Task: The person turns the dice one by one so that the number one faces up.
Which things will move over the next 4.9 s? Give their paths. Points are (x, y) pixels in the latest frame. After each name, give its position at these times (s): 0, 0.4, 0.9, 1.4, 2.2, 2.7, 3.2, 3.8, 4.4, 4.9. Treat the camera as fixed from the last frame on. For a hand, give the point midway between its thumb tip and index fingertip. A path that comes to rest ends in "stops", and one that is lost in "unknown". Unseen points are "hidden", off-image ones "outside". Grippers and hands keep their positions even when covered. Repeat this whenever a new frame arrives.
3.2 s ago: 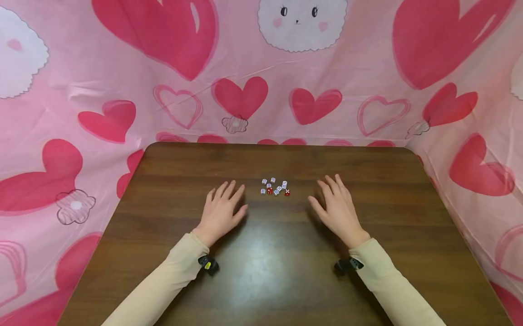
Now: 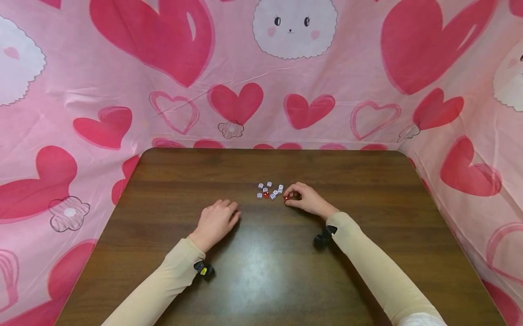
red die: (286, 198) (288, 204) (291, 224) stops
left hand: (237, 215) (237, 217) (240, 220) (249, 218) (269, 193) (268, 198) (268, 200) stops
right hand: (285, 201) (287, 206) (291, 226) (292, 233) stops

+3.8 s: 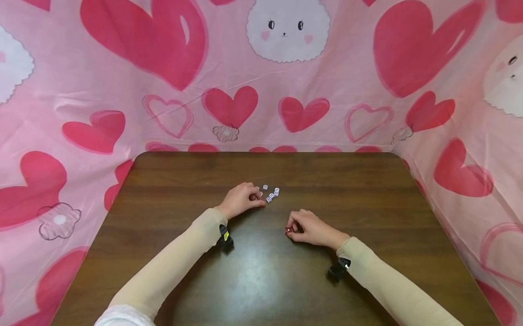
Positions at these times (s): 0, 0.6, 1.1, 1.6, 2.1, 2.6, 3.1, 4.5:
red die: (262, 199) (260, 202) (260, 203) (260, 204) (259, 205) (260, 204) (261, 205) (257, 213)
left hand: (263, 205) (261, 206) (263, 206) (261, 203) (261, 208) (261, 208) (261, 209) (259, 217)

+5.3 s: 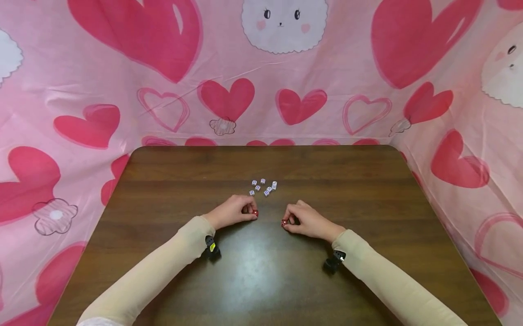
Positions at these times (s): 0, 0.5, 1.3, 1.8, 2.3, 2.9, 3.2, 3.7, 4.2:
red die: (284, 223) (277, 222) (271, 223) stops
red die: (255, 213) (264, 221) stops
left hand: (257, 217) (265, 227) stops
right hand: (285, 227) (279, 228) (271, 226) (271, 226) (273, 214) (276, 182) (274, 184) (278, 188) (281, 189)

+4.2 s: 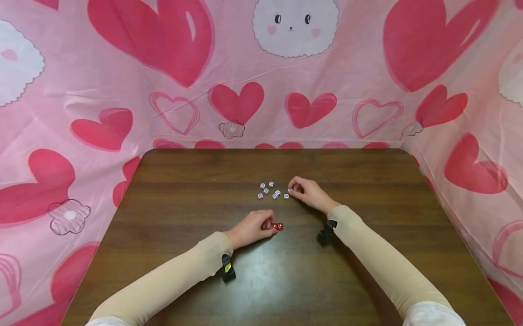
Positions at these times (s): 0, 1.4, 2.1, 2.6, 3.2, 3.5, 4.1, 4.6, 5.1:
white die: (290, 191) (290, 192) (286, 188) (290, 191) (291, 193) (291, 193) (293, 196) (293, 199) (294, 213)
right hand: (289, 192) (290, 195) (286, 188) (289, 193) (291, 195) (291, 195) (292, 198) (293, 201) (294, 217)

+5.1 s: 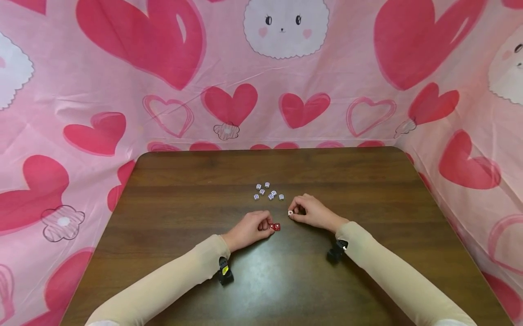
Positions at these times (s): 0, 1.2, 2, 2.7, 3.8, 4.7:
white die: (290, 213) (284, 227) stops
left hand: (273, 231) (275, 230) (276, 230) (273, 230) (255, 197) (258, 204)
right hand: (290, 217) (284, 230) stops

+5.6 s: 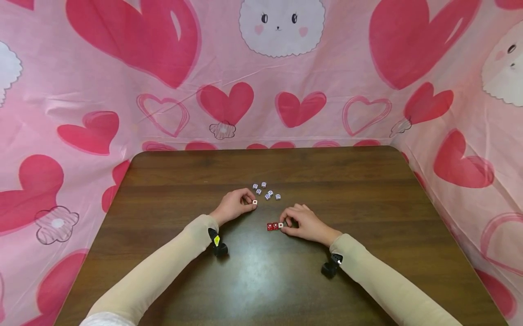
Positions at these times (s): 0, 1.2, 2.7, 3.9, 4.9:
white die: (254, 202) (260, 226) stops
left hand: (255, 206) (260, 231) stops
right hand: (281, 229) (281, 229) (280, 231) (283, 203) (277, 200)

